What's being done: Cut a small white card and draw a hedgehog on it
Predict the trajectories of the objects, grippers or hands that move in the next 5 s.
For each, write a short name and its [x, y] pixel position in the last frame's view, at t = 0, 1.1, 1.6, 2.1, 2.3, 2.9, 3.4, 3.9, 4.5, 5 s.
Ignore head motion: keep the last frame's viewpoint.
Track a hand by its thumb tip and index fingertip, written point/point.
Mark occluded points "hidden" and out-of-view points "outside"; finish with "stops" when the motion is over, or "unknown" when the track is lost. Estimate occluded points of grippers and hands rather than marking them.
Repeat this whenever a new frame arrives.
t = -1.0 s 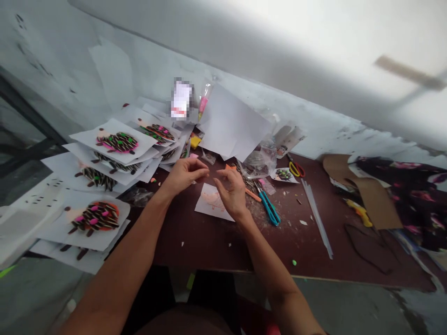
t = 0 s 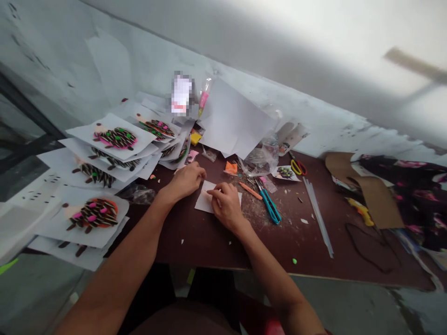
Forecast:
left hand: [199, 176]/[204, 178] [201, 170]/[205, 175] [202, 189]/[211, 186] [201, 197]/[210, 187] stops

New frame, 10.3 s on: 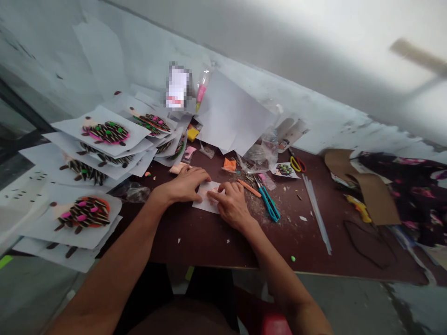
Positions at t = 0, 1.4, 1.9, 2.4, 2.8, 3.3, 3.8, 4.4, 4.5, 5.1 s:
right hand: [218, 199]/[207, 193] [220, 196]/[212, 192] [221, 195]/[212, 189] [224, 196]/[214, 191] [218, 197]/[212, 192] [220, 196]/[212, 192] [220, 195]/[212, 189] [222, 195]/[214, 190] [229, 195]/[218, 187] [221, 194]/[214, 190]

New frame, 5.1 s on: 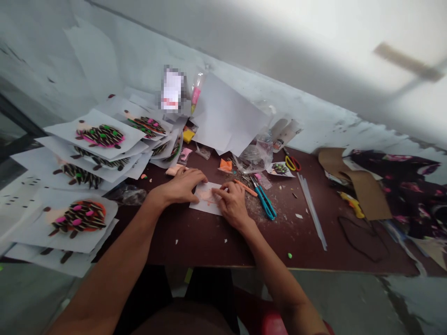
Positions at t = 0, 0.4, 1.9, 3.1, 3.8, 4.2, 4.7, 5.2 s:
right hand: [217, 194]/[210, 190] [214, 195]/[208, 190] [217, 196]/[210, 190] [214, 197]/[208, 192] [215, 197]/[208, 190] [222, 195]/[215, 188] [212, 202]/[204, 194] [208, 199]/[201, 192]

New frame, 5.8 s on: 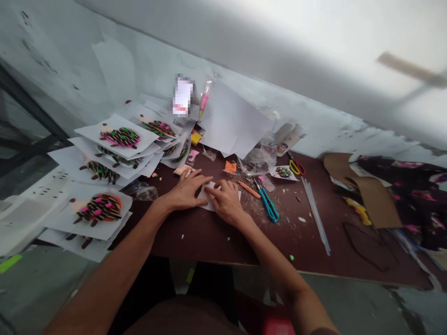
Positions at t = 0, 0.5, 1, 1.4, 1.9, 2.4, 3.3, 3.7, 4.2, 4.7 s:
right hand: [211, 195]/[205, 190] [211, 194]/[205, 186] [221, 195]/[212, 188] [214, 204]/[204, 199] [215, 204]/[206, 199] [215, 204]/[206, 199] [214, 207]/[203, 199] [215, 206]/[205, 198] stops

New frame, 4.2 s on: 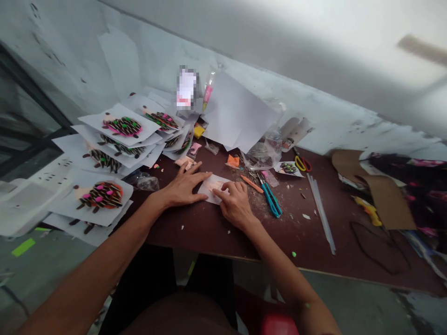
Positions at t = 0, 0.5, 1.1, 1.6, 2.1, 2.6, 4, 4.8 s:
right hand: [221, 198]/[211, 190] [219, 198]/[209, 190] [214, 197]/[207, 188] [213, 194]/[205, 186] [213, 191]/[205, 185] [211, 192]/[203, 185] [220, 199]/[209, 193] [223, 197]/[215, 192]

